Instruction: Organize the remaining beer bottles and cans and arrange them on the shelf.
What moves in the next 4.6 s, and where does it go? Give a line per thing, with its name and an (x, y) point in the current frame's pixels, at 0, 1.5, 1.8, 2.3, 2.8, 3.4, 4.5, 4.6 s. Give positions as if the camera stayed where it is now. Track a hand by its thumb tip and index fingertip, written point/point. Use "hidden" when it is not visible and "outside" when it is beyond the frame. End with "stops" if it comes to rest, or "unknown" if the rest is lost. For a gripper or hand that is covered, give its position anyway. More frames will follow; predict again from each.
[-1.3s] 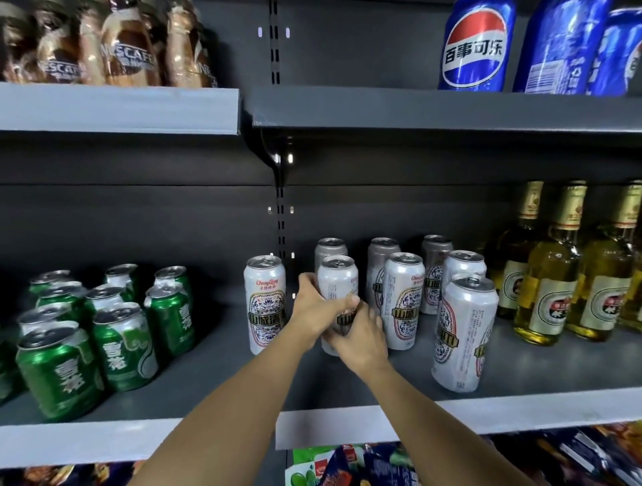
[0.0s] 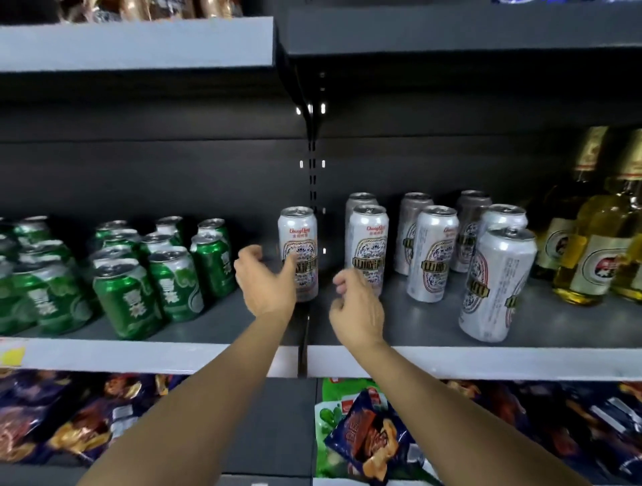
tall white beer can: (299, 253) (307, 235) (308, 236) (306, 228) stops
tall white beer can: (497, 285) (497, 285) (497, 285) (497, 285) (497, 285) (496, 272) (292, 246) (294, 247)
left hand: (291, 249)/(262, 250) (324, 247)/(304, 237) (314, 259)/(304, 241) (305, 248)/(287, 239) (412, 286)/(406, 281) (448, 332)/(458, 288) (294, 292)/(293, 271) (295, 292)/(296, 272)
right hand: (340, 300)/(335, 279) (307, 269)/(321, 251) (311, 269)/(319, 254) (317, 280)/(325, 263) (489, 306)/(493, 293) (458, 297)/(514, 288) (272, 277)/(305, 254) (275, 275)/(307, 254)

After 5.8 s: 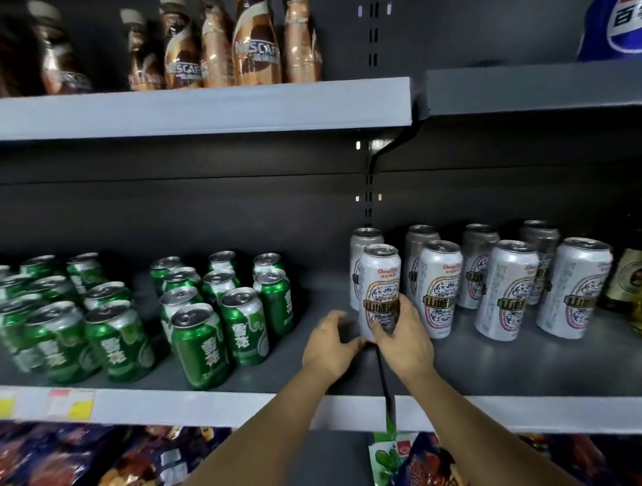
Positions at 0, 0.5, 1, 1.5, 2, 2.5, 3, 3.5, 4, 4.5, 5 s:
green beer can: (268, 265) (268, 265) (268, 265) (268, 265) (268, 265) (268, 265) (276, 265) (281, 253) (292, 262) (276, 262) (276, 262)
green beer can: (274, 302) (274, 302) (274, 302) (274, 302) (274, 302) (274, 302) (274, 302) (274, 302) (274, 302) (271, 286) (275, 280)
green beer can: (245, 326) (245, 326) (246, 318) (262, 331) stops
green beer can: (201, 346) (201, 346) (208, 332) (223, 327) (226, 344) stops
left hand: (364, 339)/(347, 317) (268, 329)/(268, 312) (221, 339)/(189, 301) (225, 333)/(199, 289) (217, 280)/(213, 269) (259, 253)/(258, 240) (275, 267)/(276, 253) (296, 250)/(280, 245) (304, 260)/(282, 258) (284, 275)/(290, 273) (292, 272)/(282, 267)
right hand: (374, 321)/(395, 293) (296, 329)/(304, 303) (233, 342)/(258, 316) (251, 350)/(277, 326) (291, 322)/(296, 304) (289, 251)/(292, 260) (292, 256)/(292, 255) (277, 267)/(280, 246) (292, 276)/(300, 265) (302, 257)/(297, 256) (290, 286)/(287, 276)

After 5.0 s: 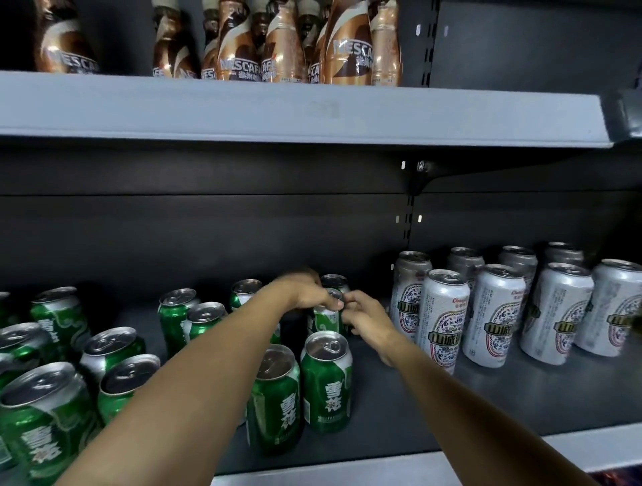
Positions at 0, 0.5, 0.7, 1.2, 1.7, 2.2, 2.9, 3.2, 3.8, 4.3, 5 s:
green beer can: (328, 314) (342, 318) (345, 319) (345, 319) (344, 318) stops
green beer can: (247, 294) (247, 294) (247, 294) (247, 294) (247, 294) (248, 295) (255, 294) (276, 299) (296, 318) (285, 305) (273, 293)
left hand: (343, 303)/(323, 297) (348, 316)/(343, 304) (356, 311)/(332, 301) (344, 322)/(343, 301) (333, 317)/(338, 292) (251, 287)/(248, 286) (270, 296)/(251, 286) (286, 291)/(270, 279) (300, 282)/(281, 268) (289, 287)/(271, 272) (264, 329)/(267, 312)
right hand: (337, 319)/(333, 307) (324, 336)/(340, 306) (326, 339)/(355, 307) (330, 349)/(344, 323) (328, 342)/(347, 323) (318, 293)/(312, 286) (282, 289)/(281, 290) (296, 272)/(289, 269) (281, 306)/(298, 270) (274, 306)/(285, 272) (280, 303)/(267, 309)

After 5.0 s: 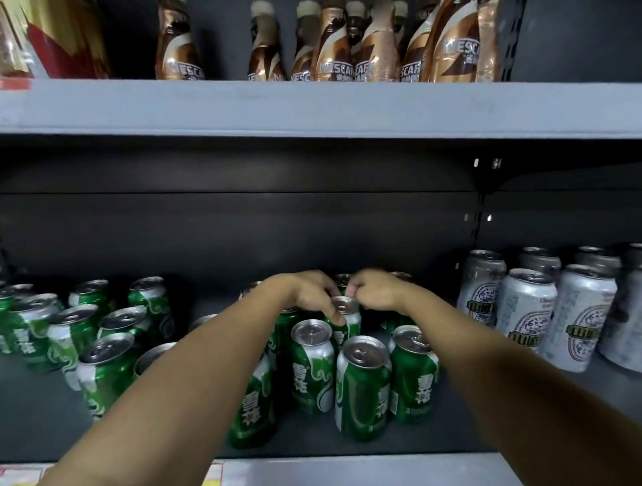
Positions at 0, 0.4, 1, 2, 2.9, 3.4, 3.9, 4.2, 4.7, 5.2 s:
green beer can: (413, 372) (413, 372) (413, 372) (411, 369) (441, 360) (449, 345) stops
green beer can: (363, 387) (363, 387) (363, 387) (361, 393) (364, 397) (343, 382) stops
green beer can: (344, 319) (359, 314) (362, 318) (351, 314) stops
green beer can: (251, 290) (251, 290) (251, 290) (251, 290) (251, 290) (258, 303) (269, 311) (267, 312) (298, 290) (288, 287)
left hand: (344, 322)/(341, 306) (363, 308)/(350, 296) (381, 293)/(356, 295) (382, 394)/(366, 332) (374, 403)/(366, 327) (239, 306)/(255, 291) (259, 310)/(268, 273) (265, 302)/(267, 281) (286, 298)/(295, 281) (267, 274)/(282, 264)
right hand: (356, 297)/(343, 303) (350, 325)/(349, 295) (379, 292)/(376, 294) (389, 366)/(423, 337) (428, 370)/(452, 335) (337, 283)/(335, 277) (268, 329)/(281, 298) (286, 273)/(292, 281) (326, 264)/(323, 266) (268, 310)/(286, 295)

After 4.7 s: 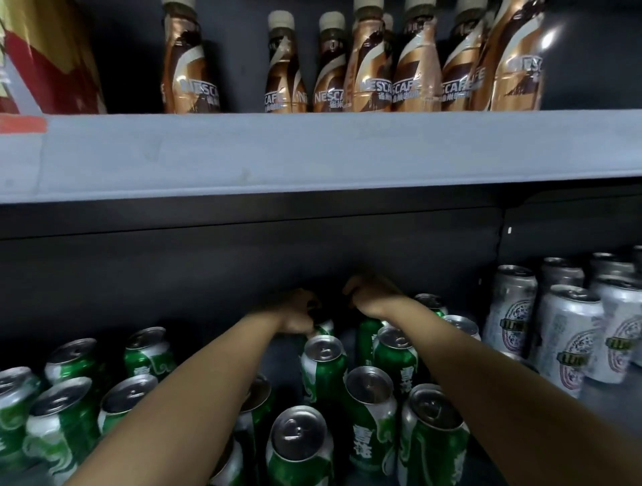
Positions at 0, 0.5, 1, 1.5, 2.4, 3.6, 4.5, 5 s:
green beer can: (320, 323) (311, 323) (306, 345) stops
green beer can: (300, 451) (300, 451) (300, 451) (300, 451) (300, 451) (300, 451) (300, 451) outside
green beer can: (227, 464) (227, 464) (227, 464) (227, 464) (227, 464) (218, 407) (240, 393) (239, 389)
green beer can: (254, 409) (254, 409) (254, 409) (254, 409) (248, 425) (253, 337) (251, 330) (251, 330)
left hand: (315, 337)/(318, 314) (291, 311)/(304, 297) (305, 379)/(314, 345) (321, 377)/(317, 341) (224, 388)/(229, 371) (225, 412)/(212, 376) (240, 394)/(250, 328) outside/(322, 414)
right hand: (354, 294)/(347, 295) (304, 358)/(317, 335) (306, 382)/(326, 352) (324, 376)/(326, 353) (254, 382)/(270, 375) (223, 325)/(267, 278) (271, 286)/(292, 293) (298, 333)/(292, 336)

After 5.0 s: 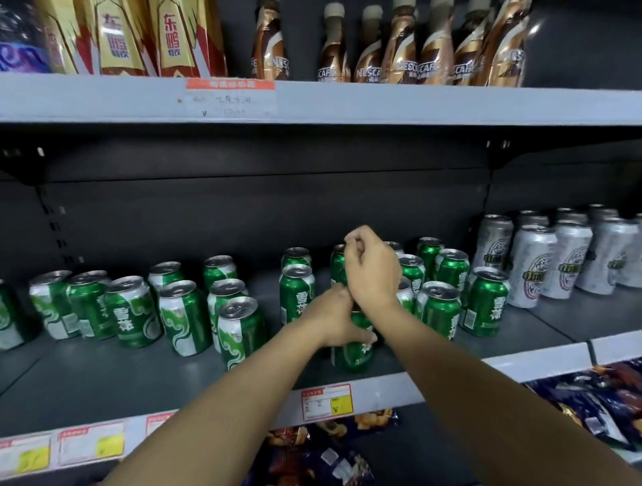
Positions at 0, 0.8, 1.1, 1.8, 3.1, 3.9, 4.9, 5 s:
green beer can: (438, 310) (438, 310) (438, 310) (440, 320) (428, 301) (434, 303) stops
green beer can: (403, 296) (403, 296) (403, 296) (403, 296) (324, 317) (323, 318) (318, 319) (318, 319)
green beer can: (353, 341) (238, 328) (184, 344) (176, 355) stops
left hand: (376, 339)/(362, 301) (256, 320)/(234, 285) (202, 337)/(177, 297) (319, 309)/(316, 288) (344, 334)/(309, 316) (343, 330)/(302, 312) (395, 233)/(393, 253) (386, 237)/(390, 250)
right hand: (353, 239)/(347, 243) (298, 335)/(295, 326) (294, 349)/(299, 334) (437, 335)/(460, 328) (406, 316)/(448, 291) (404, 329)/(415, 298) (411, 271)/(402, 255) (408, 270)/(409, 260)

